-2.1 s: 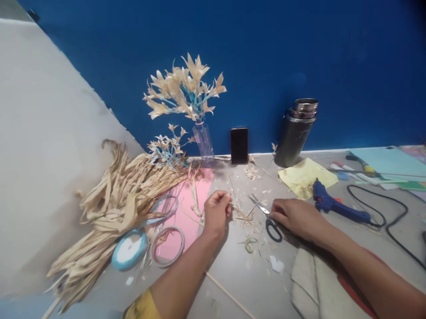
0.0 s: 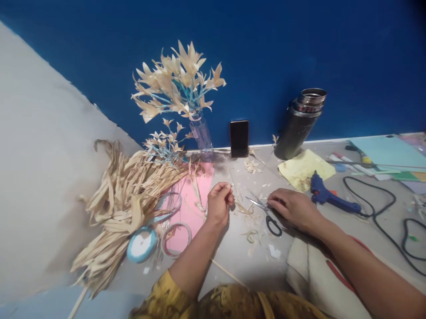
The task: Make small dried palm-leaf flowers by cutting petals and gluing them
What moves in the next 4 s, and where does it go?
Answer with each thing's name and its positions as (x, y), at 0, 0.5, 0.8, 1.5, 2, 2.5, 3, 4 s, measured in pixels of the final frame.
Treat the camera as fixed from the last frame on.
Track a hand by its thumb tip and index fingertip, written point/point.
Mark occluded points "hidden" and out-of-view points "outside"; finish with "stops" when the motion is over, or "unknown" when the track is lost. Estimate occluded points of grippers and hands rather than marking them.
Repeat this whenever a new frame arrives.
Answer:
small palm-leaf flower on thin wire stem: (230, 187) (230, 187) (230, 188) (230, 188) (232, 188) (242, 194) (248, 198) (248, 199)
small dried palm-leaf petal: hidden hidden hidden (264, 169) (265, 185) (260, 193) (254, 198) (256, 200)
left hand: (233, 185)/(229, 189) (233, 186)/(230, 191) (233, 186)/(230, 191) (233, 186)/(231, 192) (234, 186)/(232, 193) (244, 192)/(242, 196) (247, 200)/(249, 202) (251, 198)/(249, 202)
right hand: (270, 200)/(270, 205) (297, 204)/(300, 212) (290, 193)/(291, 200) (269, 171)/(267, 174) (268, 184)/(272, 183) (265, 194)/(263, 190) (259, 203)/(255, 196) (261, 200)/(261, 204)

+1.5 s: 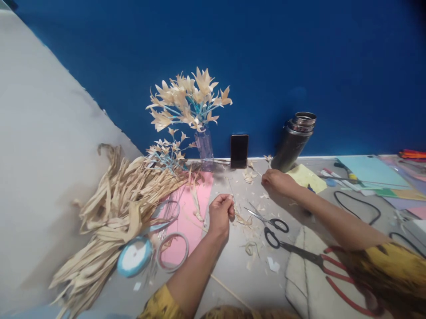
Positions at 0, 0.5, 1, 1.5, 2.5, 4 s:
small palm-leaf flower on thin wire stem: (231, 198) (232, 197) (242, 203) (248, 208) (249, 208) (253, 210)
small dried palm-leaf petal: (262, 180) (263, 196) (259, 203) (254, 207) (256, 210) (259, 212)
left hand: (234, 195)/(231, 202) (235, 195)/(233, 202) (245, 201)/(242, 206) (248, 209)/(250, 212) (251, 208)/(249, 211) (255, 209)/(249, 211)
right hand: (267, 182)/(265, 186) (266, 195)/(270, 194) (264, 204)/(262, 200) (259, 212)/(255, 206) (261, 210)/(260, 214) (264, 210)/(263, 213)

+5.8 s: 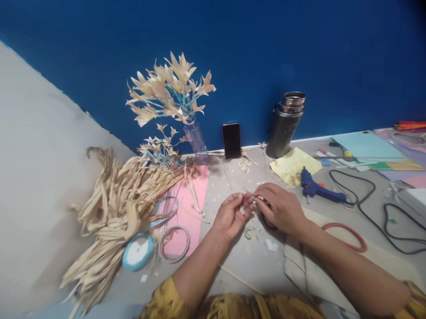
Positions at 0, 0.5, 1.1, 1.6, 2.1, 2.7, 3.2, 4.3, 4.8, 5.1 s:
blue hot glue gun: (316, 189) (316, 189) (316, 189) (316, 189) (310, 183) (311, 184) (323, 177) (333, 173) stops
small palm-leaf flower on thin wire stem: (244, 198) (242, 199) (247, 197) (248, 199) (247, 187) (270, 165) (270, 165) (286, 160) stops
left hand: (245, 196)/(241, 198) (245, 195)/(240, 199) (247, 196)/(243, 199) (250, 197)/(246, 200) (250, 182)/(246, 186) (277, 158)/(270, 161) (275, 159)/(268, 162) (292, 157)/(283, 161) stops
right hand: (258, 198)/(253, 199) (248, 213)/(245, 214) (256, 195)/(260, 199) (254, 197)/(258, 202) (315, 185)/(312, 184) (329, 193)/(316, 185) (332, 186)/(326, 179) (323, 178)/(310, 178) stops

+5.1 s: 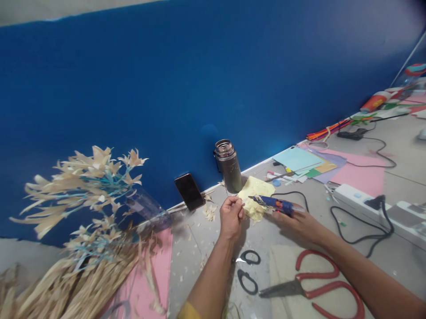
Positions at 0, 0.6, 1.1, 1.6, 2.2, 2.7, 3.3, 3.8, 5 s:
blue hot glue gun: (276, 205) (273, 210) (268, 213) (270, 212) (267, 213) (274, 221) stops
small palm-leaf flower on thin wire stem: (242, 201) (242, 202) (241, 201) (240, 201) (239, 200) (245, 200) (254, 206) (262, 209) (264, 211)
left hand: (243, 199)/(240, 203) (244, 199)/(240, 203) (242, 199)/(238, 203) (241, 199)/(237, 202) (240, 197)/(237, 202) (246, 197)/(242, 201) (255, 202)/(253, 206) (265, 207)/(264, 212) (267, 209)/(265, 212)
right hand: (272, 213)/(267, 213) (270, 215)/(266, 214) (268, 222)/(268, 219) (268, 221)/(267, 217) (270, 220)/(269, 218) (282, 221)/(277, 215) (263, 207)/(260, 210) (267, 199)/(270, 203) (266, 202)/(269, 205)

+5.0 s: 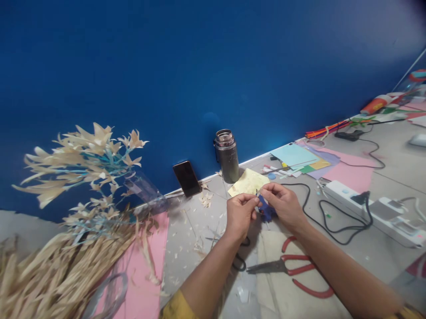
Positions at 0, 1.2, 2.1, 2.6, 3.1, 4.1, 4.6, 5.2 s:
small palm-leaf flower on thin wire stem: (258, 198) (260, 199) (261, 198) (260, 198) (258, 199) (229, 198) (200, 222) (193, 224)
left hand: (261, 197)/(258, 200) (262, 198)/(262, 200) (261, 199)/(262, 201) (261, 200)/(259, 201) (260, 198)/(253, 195) (235, 200)/(230, 197) (201, 220)/(196, 222) (194, 222)/(191, 223)
right hand: (260, 190)/(262, 194) (263, 199)/(265, 202) (264, 199)/(265, 202) (264, 199)/(264, 203) (263, 198)/(261, 201) (264, 193)/(269, 202) (221, 200)/(221, 202) (215, 197)/(215, 198)

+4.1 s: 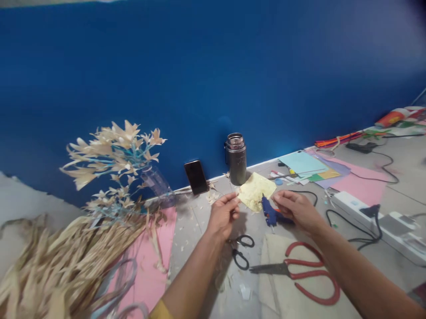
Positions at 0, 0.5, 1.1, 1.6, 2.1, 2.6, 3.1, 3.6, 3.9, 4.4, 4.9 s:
small palm-leaf flower on thin wire stem: (237, 198) (208, 219) (201, 220) (213, 220) (228, 214) (238, 215) (239, 217) (239, 217) (239, 215) (241, 218) (239, 222)
small dried palm-leaf petal: hidden hidden (219, 196) (220, 210) (240, 210) (244, 212) (243, 217) (241, 216) (242, 215) (244, 216) (242, 221)
left hand: (243, 200)/(238, 197) (209, 217)/(204, 218) (202, 218)/(199, 219) (212, 217)/(208, 221) (229, 213)/(225, 215) (236, 212)/(232, 214) (239, 215)/(235, 216) (240, 214)/(235, 218) (239, 213)/(233, 216) (241, 217)/(235, 219) (241, 219)/(236, 220)
right hand: (272, 196)/(276, 205) (228, 200)/(227, 202) (221, 197)/(221, 198) (223, 209)/(221, 210) (242, 212)/(240, 214) (246, 209)/(250, 215) (245, 212)/(250, 218) (240, 219)/(244, 219) (243, 215)/(245, 217) (243, 216)/(245, 217) (243, 225)/(240, 215)

